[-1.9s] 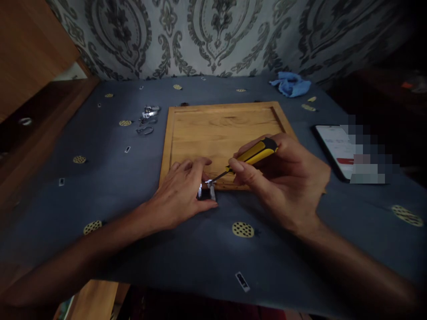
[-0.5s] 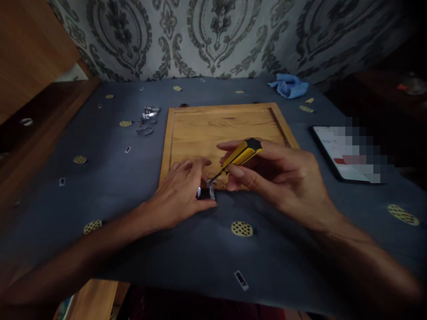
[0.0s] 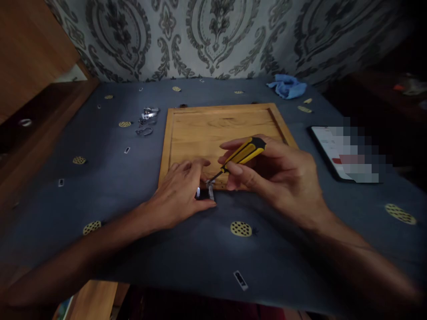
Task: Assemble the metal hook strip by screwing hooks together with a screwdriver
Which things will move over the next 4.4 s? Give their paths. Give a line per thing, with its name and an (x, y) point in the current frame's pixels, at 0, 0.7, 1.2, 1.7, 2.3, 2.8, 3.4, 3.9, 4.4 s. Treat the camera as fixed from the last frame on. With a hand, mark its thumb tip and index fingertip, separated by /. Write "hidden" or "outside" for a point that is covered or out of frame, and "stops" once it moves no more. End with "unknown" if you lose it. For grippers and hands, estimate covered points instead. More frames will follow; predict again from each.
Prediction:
right hand: (219, 173)/(224, 156) (220, 168)/(225, 161) (219, 177)/(223, 171) (210, 176)/(225, 172) (219, 171)/(235, 164) (219, 170)/(230, 167) (214, 177)/(230, 177) (212, 172)/(233, 176) (214, 171)/(241, 176)

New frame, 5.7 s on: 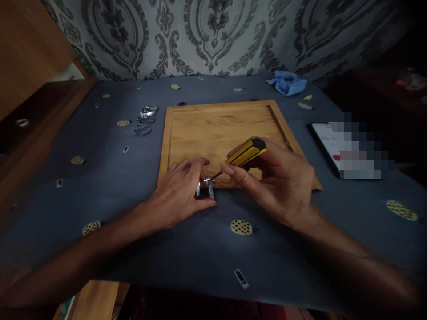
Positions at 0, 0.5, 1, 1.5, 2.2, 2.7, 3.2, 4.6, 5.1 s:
yellow and black screwdriver: (240, 157) (247, 158) (250, 150) (261, 152) (254, 162) (244, 163) (243, 150) (229, 149) (229, 149)
right hand: (219, 167)/(233, 172) (225, 164)/(237, 168) (229, 155)/(240, 157) (248, 145)/(256, 150) (234, 163)/(247, 166) (225, 164)/(241, 169) (243, 140)/(246, 148) (229, 193)/(214, 195) (228, 192)/(214, 195)

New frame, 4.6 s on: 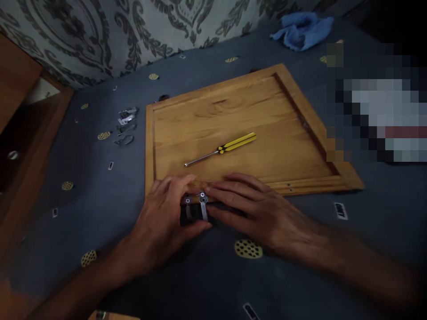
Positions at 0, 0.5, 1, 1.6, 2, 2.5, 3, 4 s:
left hand: (203, 218)/(199, 179) (202, 217)/(197, 180) (204, 217)/(198, 181) (202, 217)/(197, 182) (204, 216)/(198, 183) (95, 142)/(100, 140) (119, 150)/(118, 142) (125, 136)/(121, 131)
right hand: (223, 214)/(208, 212) (221, 212)/(208, 212) (222, 214)/(207, 212) (223, 213)/(208, 212) (222, 216)/(206, 214) (226, 216)/(206, 210) (230, 207)/(210, 206) (227, 214)/(206, 209)

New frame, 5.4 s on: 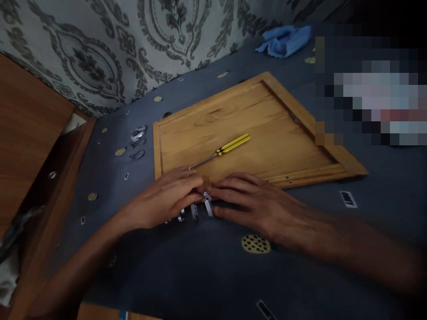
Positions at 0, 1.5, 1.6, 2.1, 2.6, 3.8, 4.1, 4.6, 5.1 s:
small metal screw: (204, 185) (207, 193) stops
left hand: (204, 194)/(197, 200) (216, 200)/(200, 204) (213, 200)/(201, 204) (213, 198)/(201, 203) (211, 190)/(195, 196) (213, 215)/(209, 196) (217, 218)/(209, 203) stops
right hand: (223, 210)/(210, 211) (222, 216)/(210, 212) (222, 215)/(209, 211) (222, 217)/(211, 213) (221, 217)/(212, 213) (226, 217)/(210, 212) (226, 217)/(210, 213) (226, 216)/(211, 214) (250, 155)/(226, 143)

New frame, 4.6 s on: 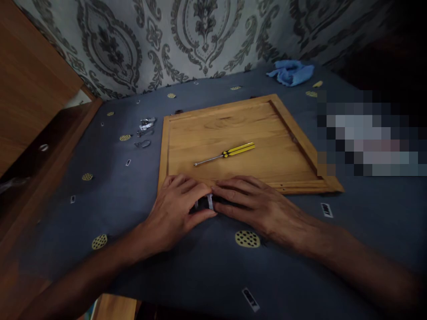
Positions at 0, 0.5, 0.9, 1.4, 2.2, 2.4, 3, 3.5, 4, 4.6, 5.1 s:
yellow and black screwdriver: (225, 154) (225, 154) (227, 155) (274, 157) (247, 163) (249, 163) (262, 165) (258, 169) (224, 166) (214, 165) (213, 165)
left hand: (217, 211)/(211, 198) (215, 211)/(212, 197) (214, 210)/(212, 198) (216, 211)/(211, 198) (212, 210)/(211, 188) (212, 210)/(209, 188) (212, 210)/(209, 189) (211, 208)/(207, 189) (210, 208)/(207, 190) stops
right hand: (226, 210)/(211, 207) (254, 160)/(235, 146) (246, 154)/(237, 153) (283, 140)/(278, 150) (255, 150)/(255, 159) (258, 149)/(256, 157) (270, 151)/(268, 156) (266, 161)/(265, 165) (206, 176)/(237, 176) (192, 179)/(222, 173) (204, 171)/(218, 173)

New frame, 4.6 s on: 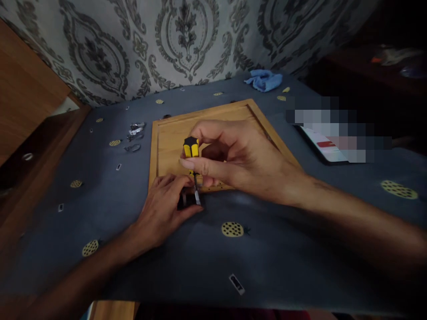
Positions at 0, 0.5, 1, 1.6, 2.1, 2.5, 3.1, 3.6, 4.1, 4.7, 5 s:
right hand: (173, 172)/(198, 165) (184, 164)/(194, 165) (185, 167)/(193, 169) (182, 169)/(188, 167) (184, 165)/(186, 165) (178, 165)/(201, 158) (178, 161)/(204, 154) (182, 160)/(204, 155) (176, 167)/(195, 150) (178, 162)/(199, 155) (181, 165)/(195, 164)

